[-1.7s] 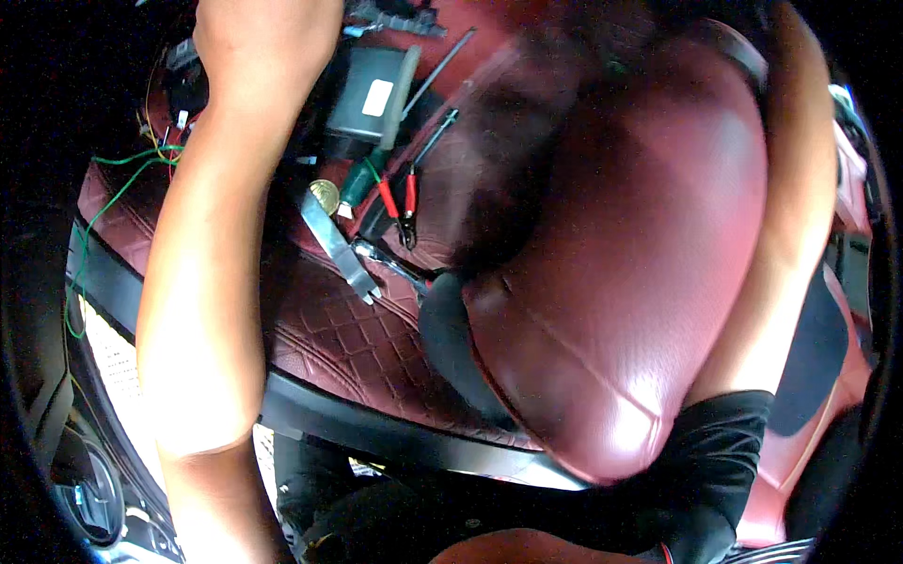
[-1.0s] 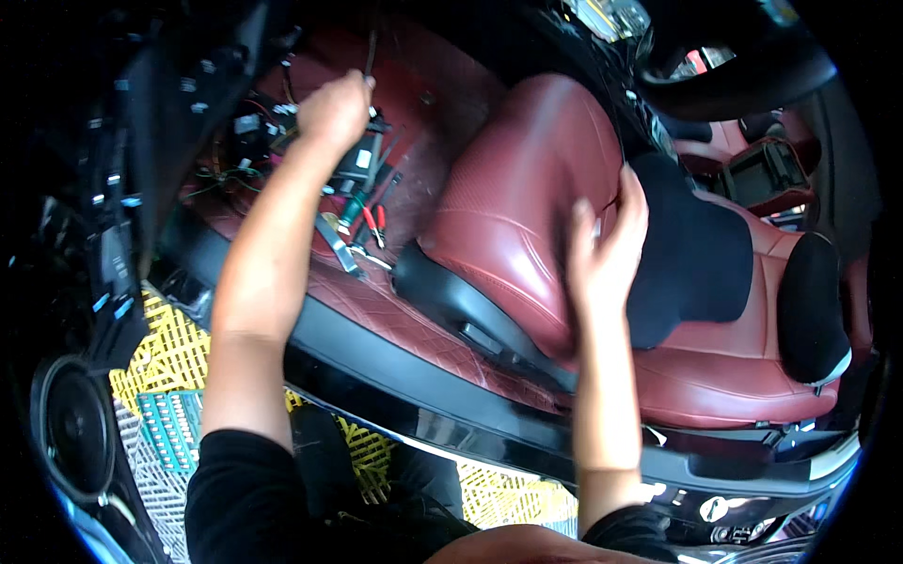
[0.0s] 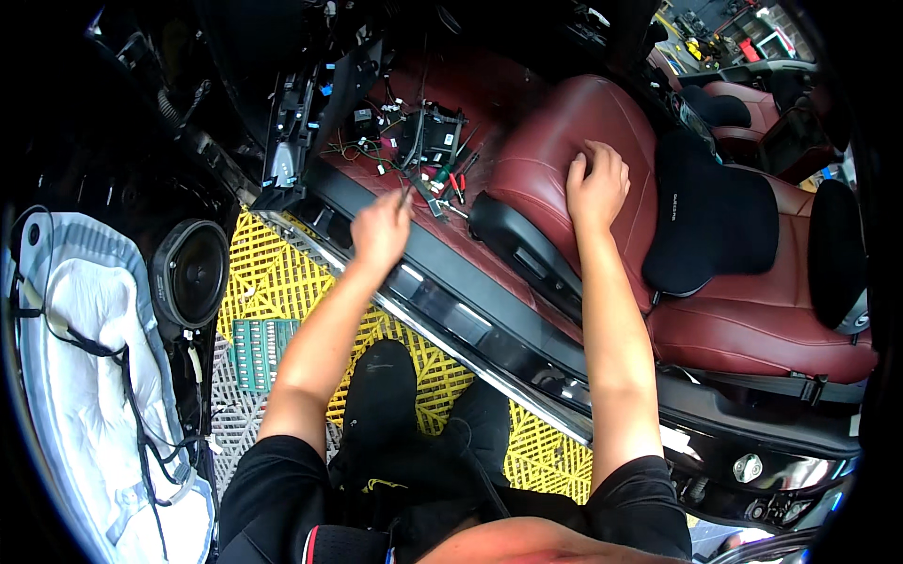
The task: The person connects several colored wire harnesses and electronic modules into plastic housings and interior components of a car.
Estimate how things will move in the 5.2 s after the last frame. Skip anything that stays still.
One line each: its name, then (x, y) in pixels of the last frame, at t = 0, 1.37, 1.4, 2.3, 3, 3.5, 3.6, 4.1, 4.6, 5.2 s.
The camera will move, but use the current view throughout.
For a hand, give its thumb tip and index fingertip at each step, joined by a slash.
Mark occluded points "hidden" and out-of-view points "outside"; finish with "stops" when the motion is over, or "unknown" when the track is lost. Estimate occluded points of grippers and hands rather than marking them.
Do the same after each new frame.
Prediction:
thin black cable: (408, 190) (397, 272) (403, 281) (381, 391) (403, 544) (386, 541) (386, 515) (420, 506) (518, 185) (443, 169)
left hand: (409, 200)/(408, 198) (405, 195)/(399, 179) (415, 189)/(418, 179) (361, 426)/(356, 416) outside outside (253, 534)/(260, 532) (319, 455)/(320, 444) (335, 368)/(318, 331) (308, 428)/(304, 414)
right hand: (583, 158)/(589, 145) (407, 392)/(415, 388) (405, 410)/(414, 405) unknown

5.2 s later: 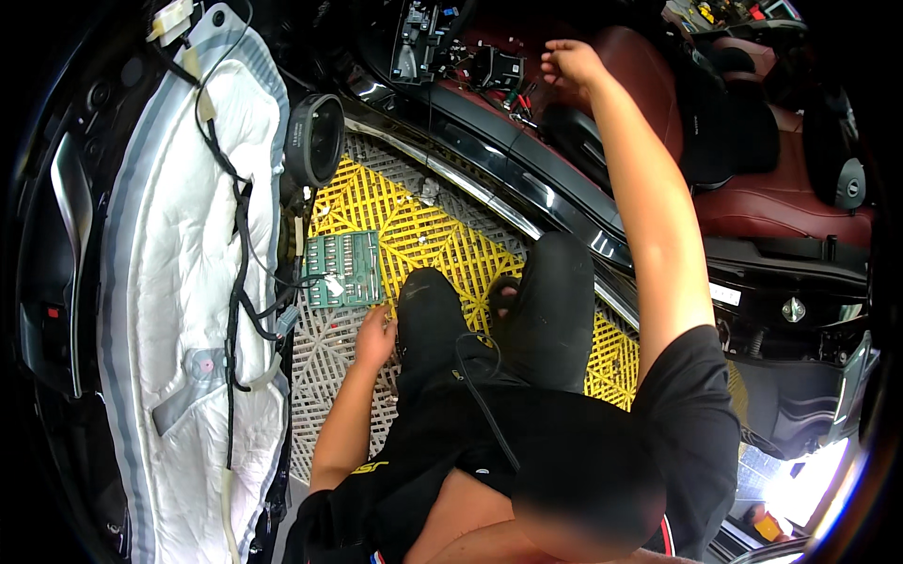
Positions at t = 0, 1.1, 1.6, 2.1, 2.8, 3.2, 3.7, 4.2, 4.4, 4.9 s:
black dashboard panel with switches: (454, 25) (454, 25) (478, 2) (490, 3) (524, 1) outside outside outside stops
left hand: (395, 321)/(390, 308) (459, 80)/(441, 58) (480, 13)/(462, 11) (509, 4)/outside outside outside (504, 1)/outside stops
right hand: (551, 52)/(544, 46) (514, 20)/(517, 14) (491, 11)/(483, 0) outside outside outside outside outside outside outside

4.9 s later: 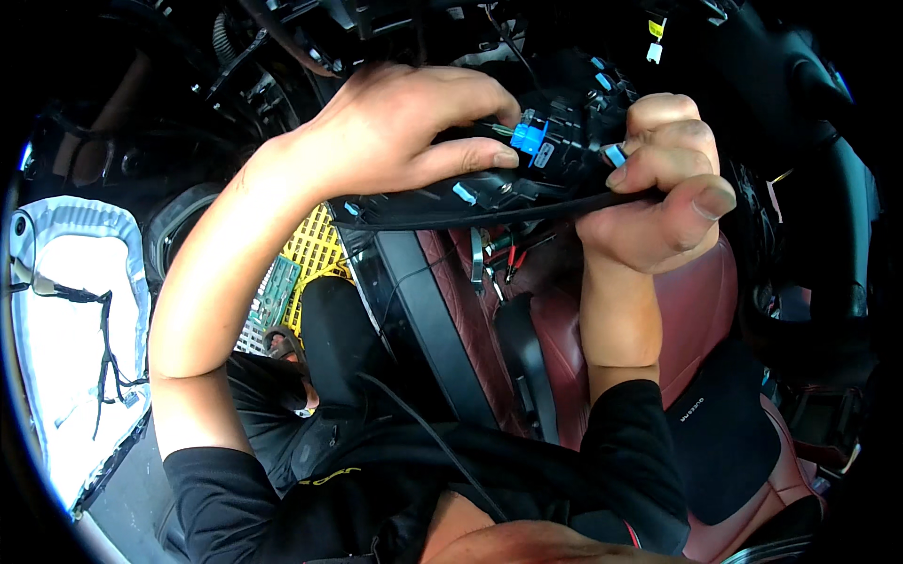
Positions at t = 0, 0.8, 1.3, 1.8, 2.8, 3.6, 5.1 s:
black dashboard panel with switches: (505, 186) (493, 177) (512, 198) (504, 187) (504, 150) (473, 180) (472, 155)
blue wire connector: (525, 138) (498, 115) (497, 152) (454, 172) stops
left hand: (492, 145)/(500, 120) (464, 119)/(469, 105) (507, 145)/(519, 120) (505, 138)/(508, 114) (474, 199)/(495, 98) (491, 24)/(474, 13) (479, 38)/(474, 33)
right hand: (616, 161)/(615, 167) (606, 186)/(617, 189) (612, 201)/(610, 194) (695, 232)/(614, 194) (574, 142)/(582, 145) (525, 129)/(555, 147) (571, 39)/(562, 35)

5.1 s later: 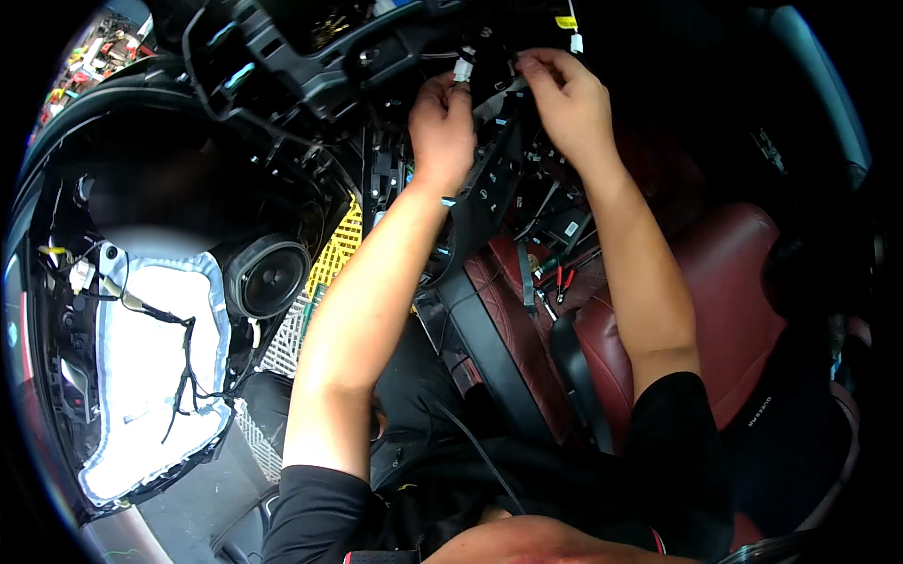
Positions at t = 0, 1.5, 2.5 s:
black dashboard panel with switches: (487, 183) (521, 247) (379, 397)
white wire connector: (463, 69) (463, 157) hidden
left hand: (463, 82)/(462, 78) (525, 304)/(519, 254) (360, 470)/(312, 434)
right hand: (526, 59)/(526, 58) (457, 97)/(458, 74) (493, 254)/(411, 161)

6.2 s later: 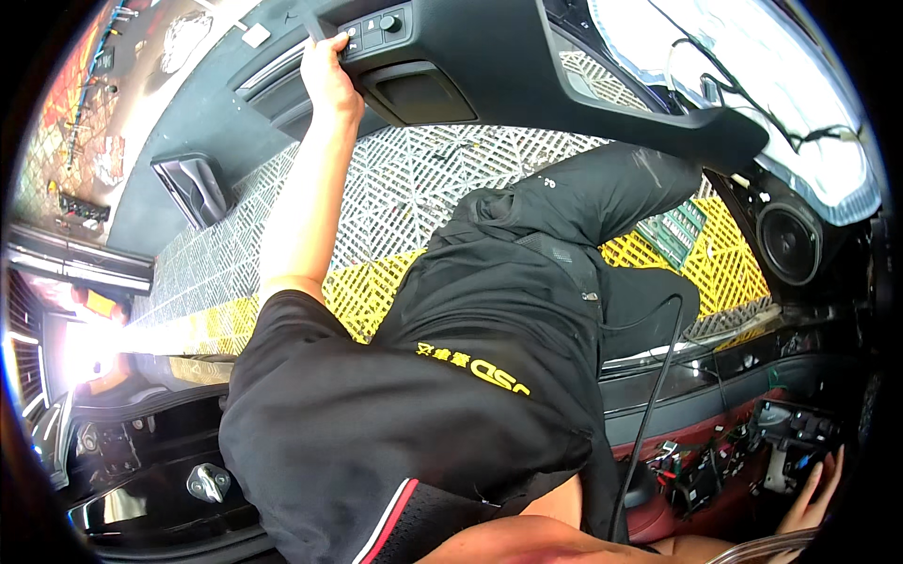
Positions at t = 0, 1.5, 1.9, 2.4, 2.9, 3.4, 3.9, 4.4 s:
black dashboard panel with switches: (473, 63) (526, 103) (516, 116) (526, 92) (571, 76) hidden hidden hidden
long black plastic trim housing: (790, 430) (790, 430) (790, 430) (790, 430) (790, 430) (790, 430) (801, 437) (806, 466)
left hand: (336, 35)/(337, 31) (480, 106)/(482, 123) (477, 118)/(479, 132) (522, 126)/(520, 132) (547, 86)/(546, 80) (750, 274)/(765, 269) (791, 460)/(816, 426) (789, 423)/(802, 419)

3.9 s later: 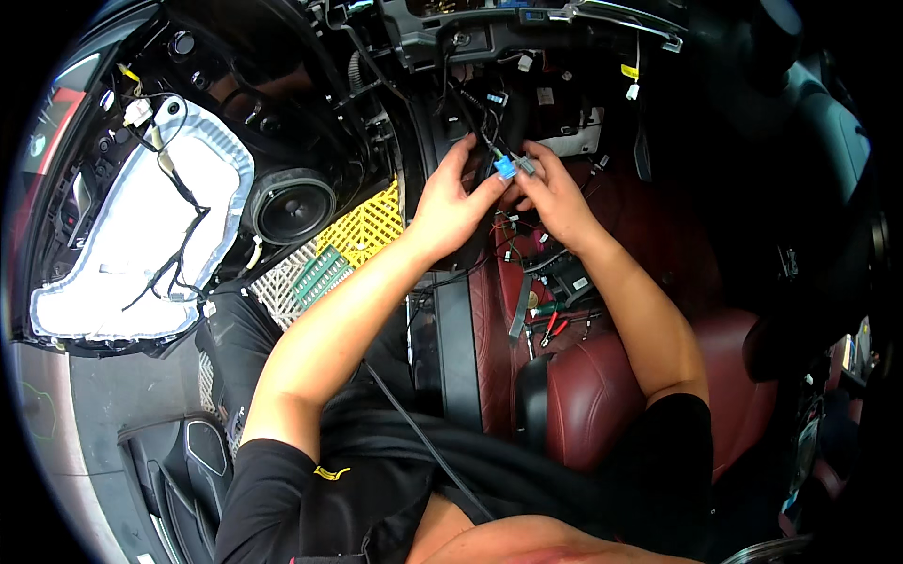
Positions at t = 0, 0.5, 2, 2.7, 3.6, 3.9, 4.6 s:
long black plastic trim housing: (473, 176) (490, 172) (452, 205) stops
left hand: (506, 182)/(474, 139) (445, 213)/(456, 177) (316, 267)/(318, 238) (275, 337)/(272, 320) (291, 341)/(286, 329) (323, 345)/(321, 332) (535, 254)/(532, 218)
right hand: (514, 172)/(519, 145) (550, 143)/(519, 142) (679, 93)/(692, 91) (679, 84)/(686, 85) (581, 56)/(580, 62) (555, 64)/(568, 61) (538, 53)/(535, 70)

